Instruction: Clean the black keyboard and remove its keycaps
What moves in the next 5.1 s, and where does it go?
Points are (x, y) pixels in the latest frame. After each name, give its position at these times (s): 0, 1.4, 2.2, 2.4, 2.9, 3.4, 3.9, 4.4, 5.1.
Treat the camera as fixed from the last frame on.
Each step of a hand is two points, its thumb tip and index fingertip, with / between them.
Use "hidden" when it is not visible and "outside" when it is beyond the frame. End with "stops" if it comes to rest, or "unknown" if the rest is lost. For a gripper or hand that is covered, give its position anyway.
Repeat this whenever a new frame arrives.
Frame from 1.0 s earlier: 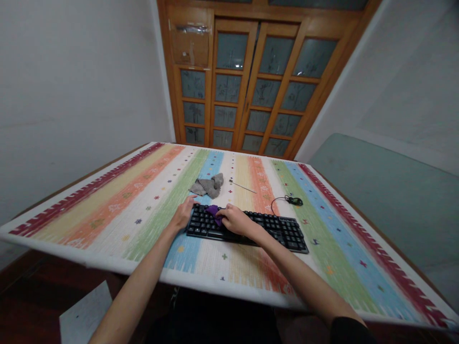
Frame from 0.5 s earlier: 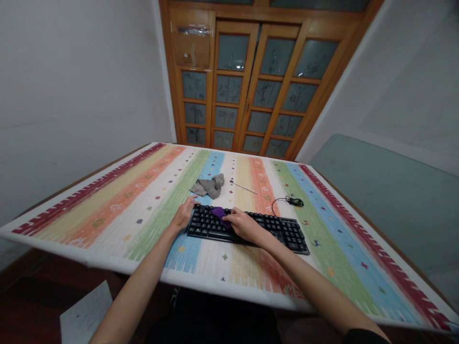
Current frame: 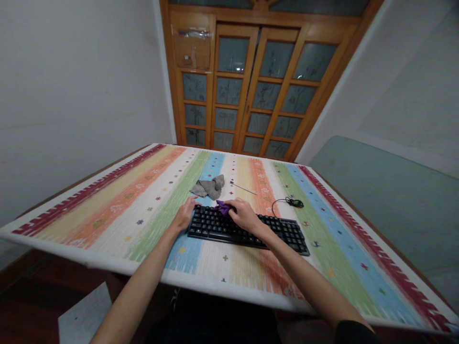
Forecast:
purple cloth: (224, 207) (229, 215) (233, 216) (234, 214) (240, 219) (242, 216) (245, 221) (243, 219) (257, 218)
right hand: (230, 210)/(222, 205) (241, 220)/(232, 221) (246, 221)/(235, 221) (248, 212)/(238, 210) (256, 225)/(244, 224) (255, 216)/(244, 210) (263, 224)/(250, 224) (263, 226)/(249, 223) (273, 215)/(261, 211)

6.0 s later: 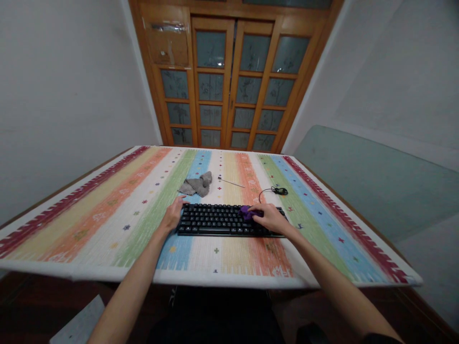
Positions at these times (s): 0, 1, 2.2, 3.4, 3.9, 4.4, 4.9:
purple cloth: (250, 213) (210, 205) (203, 212) (217, 211) (220, 209) (224, 211) (228, 213)
right hand: (255, 217)/(247, 213) (196, 222)/(196, 221) (205, 216)/(202, 215) (218, 223)/(215, 224) (221, 219)/(215, 218) (226, 218)/(222, 218) (228, 223)/(225, 225)

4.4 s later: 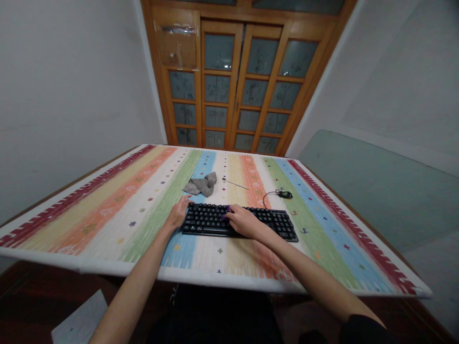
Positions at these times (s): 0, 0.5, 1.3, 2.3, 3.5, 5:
purple cloth: (228, 212) (232, 214) (235, 214) (239, 213) (249, 214) (256, 214)
right hand: (230, 219)/(226, 219) (232, 224)/(229, 226) (236, 225)/(233, 226) (242, 221)/(238, 221) (248, 227)/(244, 227) (260, 225)/(250, 224)

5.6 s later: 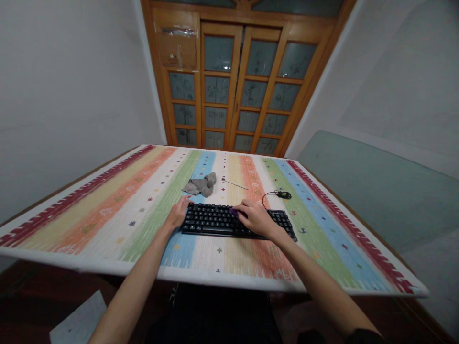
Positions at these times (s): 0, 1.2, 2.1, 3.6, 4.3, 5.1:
purple cloth: (235, 211) hidden (212, 219) (223, 216) (231, 218) (236, 218)
right hand: (238, 213)/(233, 211) (199, 224)/(194, 223) (216, 226)/(206, 224) (227, 230)/(219, 228) (236, 229)/(229, 229) (240, 229)/(233, 229)

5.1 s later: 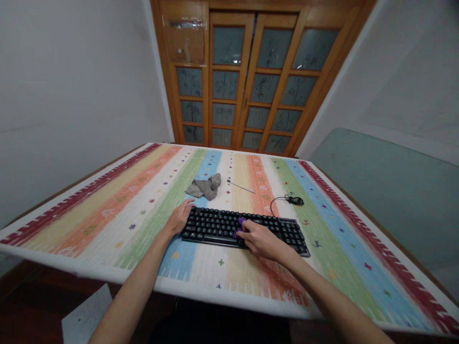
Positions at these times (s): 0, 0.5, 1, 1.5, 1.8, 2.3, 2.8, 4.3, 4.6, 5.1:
purple cloth: (240, 226) (246, 227) (251, 228) (254, 227) (261, 229) (261, 228) (271, 228) (211, 228) (222, 230) (242, 234)
right hand: (244, 238)/(237, 237) (252, 239)/(242, 238) (257, 241)/(247, 240) (257, 241)/(246, 237) (267, 240)/(256, 239) (262, 239)/(251, 235) (274, 239)/(270, 242) (208, 243)/(205, 242) (224, 245)/(218, 243) (245, 247)/(237, 244)

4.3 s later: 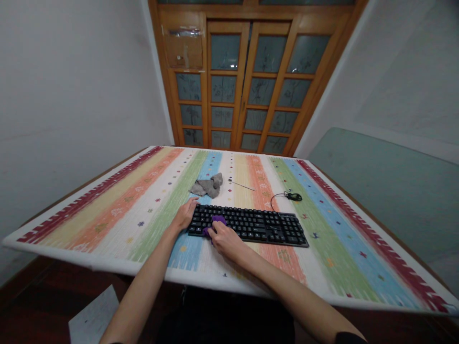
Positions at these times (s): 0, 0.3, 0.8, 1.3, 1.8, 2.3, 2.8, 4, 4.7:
purple cloth: (216, 224) (226, 225) (245, 228) (253, 232) (264, 236) (264, 229) (266, 231) hidden (269, 205)
right hand: (213, 237)/(210, 236) (229, 239)/(223, 237) (248, 240)/(241, 238) (256, 240)/(250, 242) (266, 243)/(262, 248) (266, 238)/(256, 232) (270, 247)/(257, 241) unknown

